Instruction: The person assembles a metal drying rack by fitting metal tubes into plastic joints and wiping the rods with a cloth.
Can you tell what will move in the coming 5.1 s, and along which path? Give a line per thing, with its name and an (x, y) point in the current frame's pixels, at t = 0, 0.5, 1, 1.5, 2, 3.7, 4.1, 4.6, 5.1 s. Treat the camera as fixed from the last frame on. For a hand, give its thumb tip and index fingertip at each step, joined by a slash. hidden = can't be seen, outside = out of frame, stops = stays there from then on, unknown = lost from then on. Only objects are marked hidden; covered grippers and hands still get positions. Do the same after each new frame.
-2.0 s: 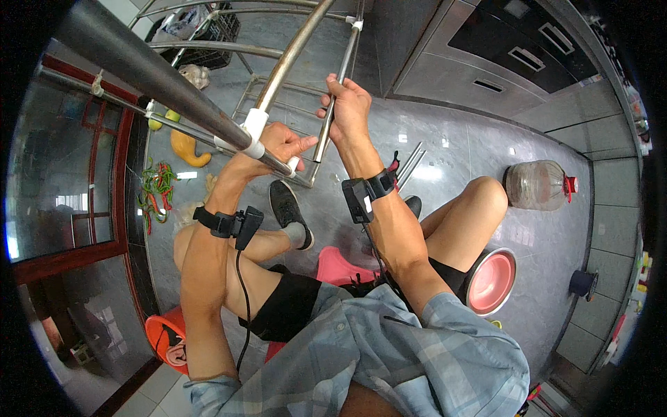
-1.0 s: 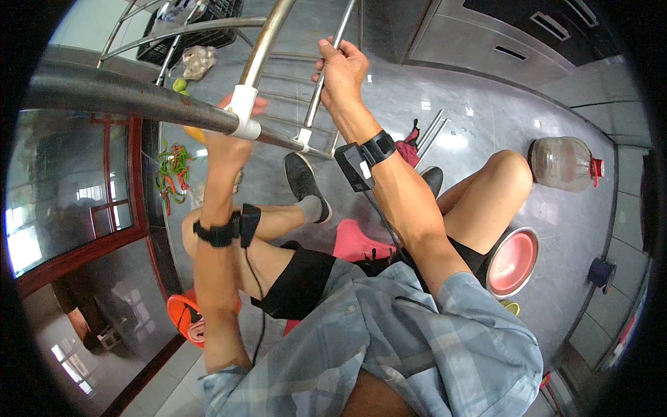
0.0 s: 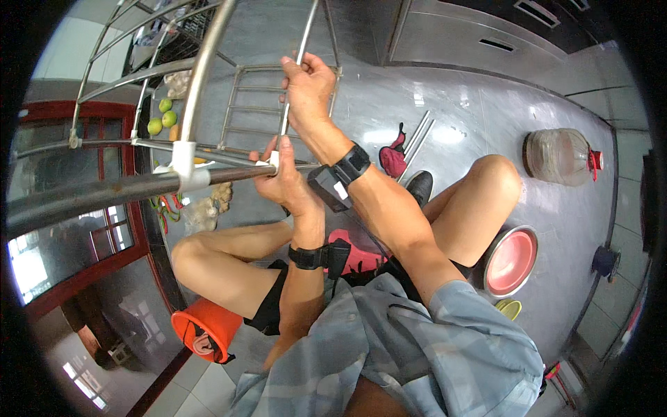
metal tube rack with white joints: (214, 89) (219, 87) (193, 111) (202, 134) (208, 128) (212, 134) (206, 152) (218, 146) (214, 146)
left hand: (285, 141)/(262, 145) (279, 145)/(260, 150) (242, 173)/(218, 177) (244, 175)/(213, 179) (247, 181)/(221, 183) (258, 182)/(241, 188) (246, 182)/(228, 187) (250, 179)/(235, 185) (250, 190)/(214, 195)
right hand: (285, 60)/(291, 56) (352, 14)/(352, 14) (313, 23)/outside (331, 31)/(330, 12) (335, 36)/(335, 15) (335, 42)/(335, 20) (323, 38)/(320, 19) (337, 35)/(331, 15) (337, 35)/(331, 13)

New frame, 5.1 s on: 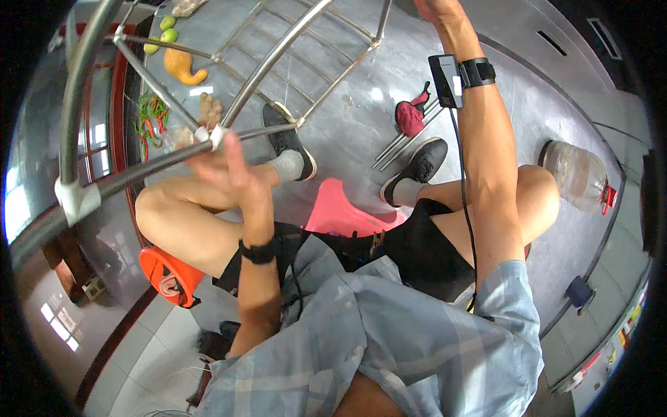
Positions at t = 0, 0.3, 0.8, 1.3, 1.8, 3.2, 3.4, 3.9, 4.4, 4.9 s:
metal tube rack with white joints: (198, 63) (232, 48) (240, 46) (239, 43) (241, 43) (228, 80) (233, 75) (254, 60) (241, 26) (222, 38)
left hand: (233, 121)/(188, 124) (343, 108)/(337, 107) (373, 58)/(362, 54) (371, 54)/(363, 56) (376, 52)/(366, 55) (282, 112)/(284, 119) (281, 114)/(279, 123) (291, 113)/(293, 117) (185, 126)/(194, 114) (203, 77)/(218, 83)
right hand: outside outside outside outside outside (365, 27)/(366, 35) (353, 37)/(353, 44) (373, 35)/(369, 42) outside outside

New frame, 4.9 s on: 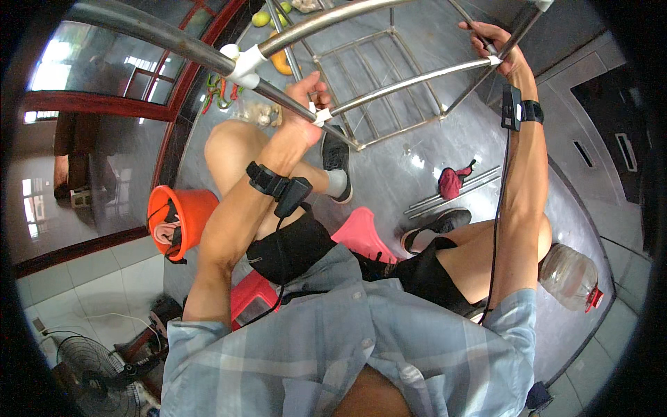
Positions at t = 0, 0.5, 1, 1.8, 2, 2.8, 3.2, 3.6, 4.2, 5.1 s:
metal tube rack with white joints: (344, 52) (343, 54) (349, 55) (344, 60) (337, 56) (346, 24) (355, 23) (362, 12) outside outside
left hand: (315, 72)/(321, 83) (332, 88)/(338, 102) (341, 114)/(345, 118) (328, 87)/(333, 98) (325, 85)/(330, 96) (295, 68)/(306, 77) (325, 70)/(332, 76) (237, 77)/(250, 67) (440, 163)/(455, 131) outside
right hand: (474, 22)/(461, 26) (478, 23)/(469, 29) (486, 24)/(483, 33) (474, 25)/(466, 28) (475, 24)/(471, 28) (528, 20)/(508, 15) (487, 16)/(473, 20) (534, 8)/(521, 5) unknown

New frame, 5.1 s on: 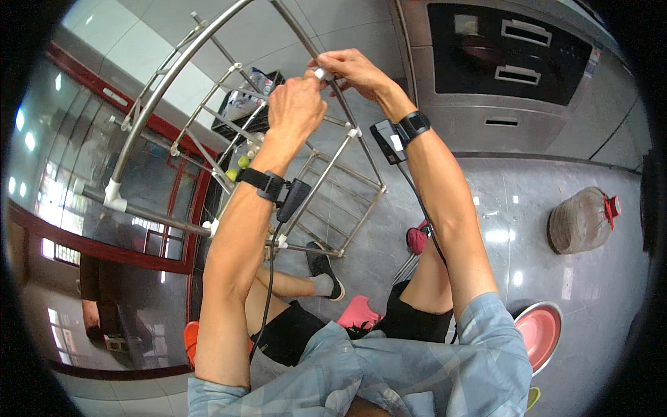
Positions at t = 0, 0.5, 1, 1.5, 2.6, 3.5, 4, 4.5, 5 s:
metal tube rack with white joints: (250, 146) (252, 138) (252, 141) (247, 145) (253, 152) (272, 167) (262, 165) (257, 173) (254, 158)
left hand: (312, 94)/(310, 82) (312, 90)/(311, 84) (313, 89)/(313, 80) (321, 83)/(310, 82) (334, 167)/(312, 136) (196, 223)/(210, 220) (212, 225)/(221, 215) (186, 248)/(197, 209) (149, 274)/(153, 236)
right hand: (319, 58)/(311, 69) (317, 61)/(312, 71) (316, 62)/(311, 69) (316, 63)/(310, 68) (332, 60)/(324, 72) (293, 67)/(290, 90) (347, 50)/(338, 62) (368, 45)/(358, 63) (378, 5)/(352, 29)

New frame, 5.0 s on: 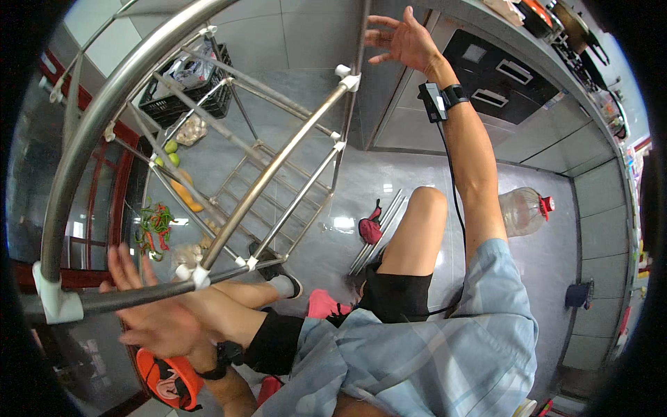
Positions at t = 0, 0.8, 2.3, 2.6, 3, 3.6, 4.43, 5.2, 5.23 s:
metal tube rack with white joints: (245, 151) (240, 138) (208, 182) (226, 160) (234, 144) (240, 150) (224, 158) (219, 161) (219, 163)
left hand: (119, 340)/(102, 274) (125, 258)/(132, 221) unknown
right hand: (409, 11)/(366, 22) (332, 30)/(295, 36) outside outside outside (319, 29)/(285, 42) (340, 65)/(339, 76) (342, 70)/(340, 70) (341, 71)/(340, 71)

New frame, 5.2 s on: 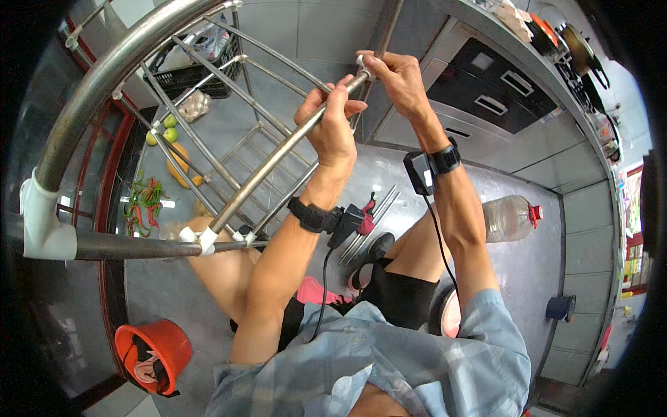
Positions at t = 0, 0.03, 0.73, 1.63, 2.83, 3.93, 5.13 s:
metal tube rack with white joints: (235, 130) (235, 132) (247, 128) (236, 147) (249, 143) (288, 133) (286, 143)
left hand: (339, 87)/(345, 90) (338, 88)/(344, 91) (337, 85)/(336, 82) (317, 312)/(317, 285) (360, 252)/(372, 249) (409, 54)/(413, 44) (417, 54)/(426, 62)
right hand: (366, 58)/(361, 58) (365, 59)/(360, 59) (401, 7)/(360, 12) (402, 119)/(396, 117) (403, 194)/(403, 179) (408, 64)/(422, 55) (416, 75)/(424, 67)

